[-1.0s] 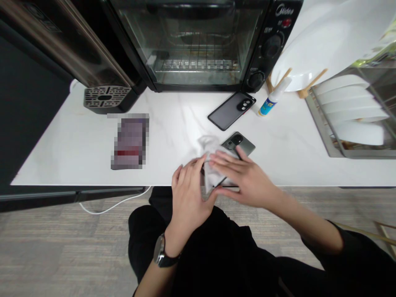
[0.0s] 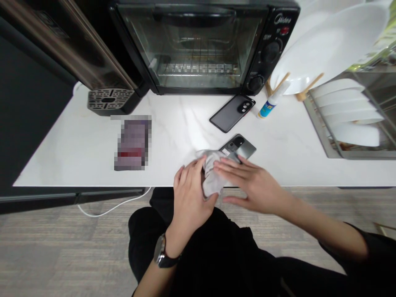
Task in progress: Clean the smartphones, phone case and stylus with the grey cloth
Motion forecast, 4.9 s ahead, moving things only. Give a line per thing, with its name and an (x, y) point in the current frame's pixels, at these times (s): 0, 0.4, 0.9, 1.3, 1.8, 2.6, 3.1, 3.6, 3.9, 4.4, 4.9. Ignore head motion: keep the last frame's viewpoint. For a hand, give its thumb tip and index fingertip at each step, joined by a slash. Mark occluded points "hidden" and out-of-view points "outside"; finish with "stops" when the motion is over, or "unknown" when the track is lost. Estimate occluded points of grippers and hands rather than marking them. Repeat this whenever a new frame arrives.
dark grey smartphone with stickers: (230, 157) (230, 153) (229, 163) (229, 165) (231, 162) (237, 164) (239, 165) (238, 161) (237, 159) (224, 153) (230, 152)
light grey cleaning cloth: (212, 171) (213, 167) (224, 152) (229, 153) (230, 150) (257, 147) (253, 154) (203, 183) (248, 146) (224, 143) (234, 136)
left hand: (215, 187)/(206, 158) (212, 185)/(206, 158) (216, 185)/(206, 157) (221, 188)/(207, 159) (220, 183)/(214, 161) (222, 176)/(226, 169) (220, 178)/(225, 174) unknown
right hand: (225, 195)/(218, 164) (228, 199)/(220, 165) (228, 188)/(227, 157) (243, 167)/(240, 161) (236, 170)/(236, 141) (251, 158)/(258, 135) (247, 164)/(248, 145) (210, 194)/(207, 172) (254, 141)/(248, 140) (226, 140)/(232, 144) (233, 135)/(234, 140)

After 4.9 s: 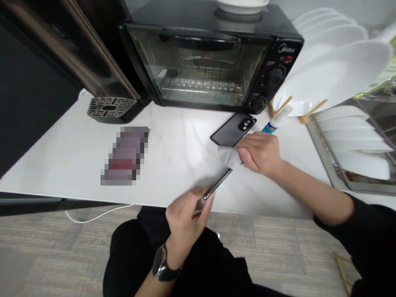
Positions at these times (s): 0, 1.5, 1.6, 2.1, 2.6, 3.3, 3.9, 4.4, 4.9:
dark grey smartphone with stickers: (226, 172) (218, 180) (239, 156) (235, 163) (241, 158) (225, 172) (212, 193) (220, 184) (221, 182)
light grey cleaning cloth: (231, 157) (221, 162) (203, 189) (195, 198) (200, 192) (229, 152) (217, 179) (223, 171) (224, 168)
left hand: (210, 194)/(209, 191) (210, 192)/(209, 192) (209, 194)/(206, 200) (210, 195)/(204, 206) (212, 196)/(208, 204) (212, 194)/(212, 192) stops
right hand: (231, 157)/(232, 160) (223, 159)/(223, 164) (210, 187)/(207, 178) (204, 200)/(209, 185) (206, 192)/(216, 186) (233, 142)/(232, 154) (224, 160)/(217, 163) stops

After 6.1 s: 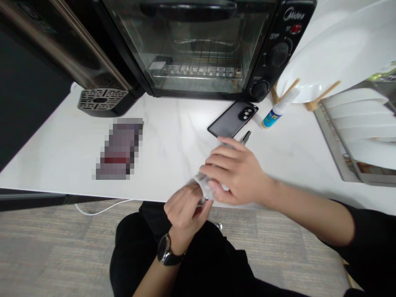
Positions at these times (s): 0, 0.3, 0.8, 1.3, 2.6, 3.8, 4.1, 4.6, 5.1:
dark grey smartphone with stickers: (243, 142) (222, 169) (223, 170) (225, 166) (236, 152) (243, 140) (222, 170) (210, 188) (247, 139)
light grey cleaning cloth: (205, 184) (221, 152) (219, 157) (226, 149) (213, 184) (203, 188) (223, 157) (210, 172) (205, 183)
left hand: (209, 191)/(208, 197) (210, 191)/(210, 191) (209, 192)/(212, 190) (209, 192)/(212, 190) (209, 193)/(210, 198) (209, 191)/(206, 200) (210, 190)/(209, 189) (210, 190)/(207, 195) (210, 190)/(205, 202)
right hand: (209, 179)/(206, 175) (223, 152)/(215, 154) (221, 155)/(215, 158) (229, 141)/(223, 148) (216, 187)/(195, 177) (209, 174)/(207, 173) (228, 140)/(221, 145) (217, 160)/(218, 161) (210, 171)/(211, 171)

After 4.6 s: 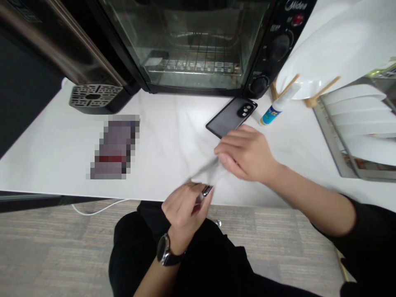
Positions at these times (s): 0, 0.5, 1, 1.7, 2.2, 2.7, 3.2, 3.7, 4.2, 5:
dark grey smartphone with stickers: (209, 186) (247, 135) (238, 146) (236, 147) (207, 186) (195, 182) (187, 159) (220, 122) (191, 150) (196, 159)
light grey cleaning cloth: (210, 170) (204, 181) (196, 195) (194, 193) (213, 172) (200, 176) (218, 161) (249, 111) (226, 137) (226, 147)
left hand: (209, 188)/(206, 193) (209, 188)/(204, 200) (206, 190)/(202, 205) (206, 190)/(201, 205) (208, 186)/(207, 189) (192, 184)/(193, 185) (193, 167)/(175, 140) (216, 163)/(221, 162) (166, 153)/(165, 154) (169, 159)/(169, 159)
right hand: (217, 158)/(217, 159) (209, 169)/(211, 169) (201, 190)/(200, 183) (200, 198)/(202, 186) (213, 157)/(222, 163) (213, 179)/(211, 166) (217, 167)/(214, 160) (251, 107)/(244, 113) (221, 131)/(228, 146) (222, 133)/(229, 149)

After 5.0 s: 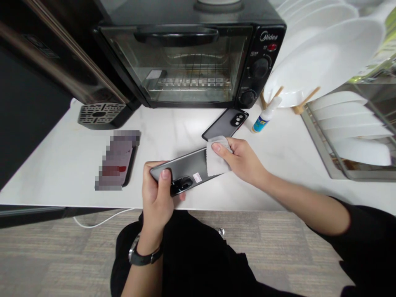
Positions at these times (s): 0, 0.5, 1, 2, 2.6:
dark grey smartphone with stickers: (192, 167) (190, 169) (189, 169) (184, 164) (188, 165)
light grey cleaning cloth: (218, 156) (220, 151) (218, 152) (214, 141) (220, 150)
left hand: (167, 170)/(167, 169) (167, 173)/(165, 171) (167, 173)/(165, 171) (157, 172)/(158, 171) (164, 172)/(163, 170)
right hand: (212, 144)/(222, 157) (211, 150)/(207, 153) (210, 158)/(206, 136) (212, 149)/(210, 143) (218, 142)/(221, 153)

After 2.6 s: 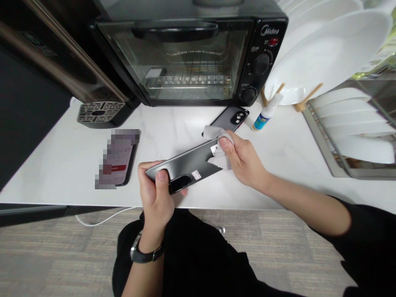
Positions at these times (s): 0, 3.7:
dark grey smartphone with stickers: (188, 163) (201, 176)
left hand: (164, 170)/(163, 168) (176, 190)/(166, 181)
right hand: (218, 140)/(221, 151) (249, 112)/(203, 142)

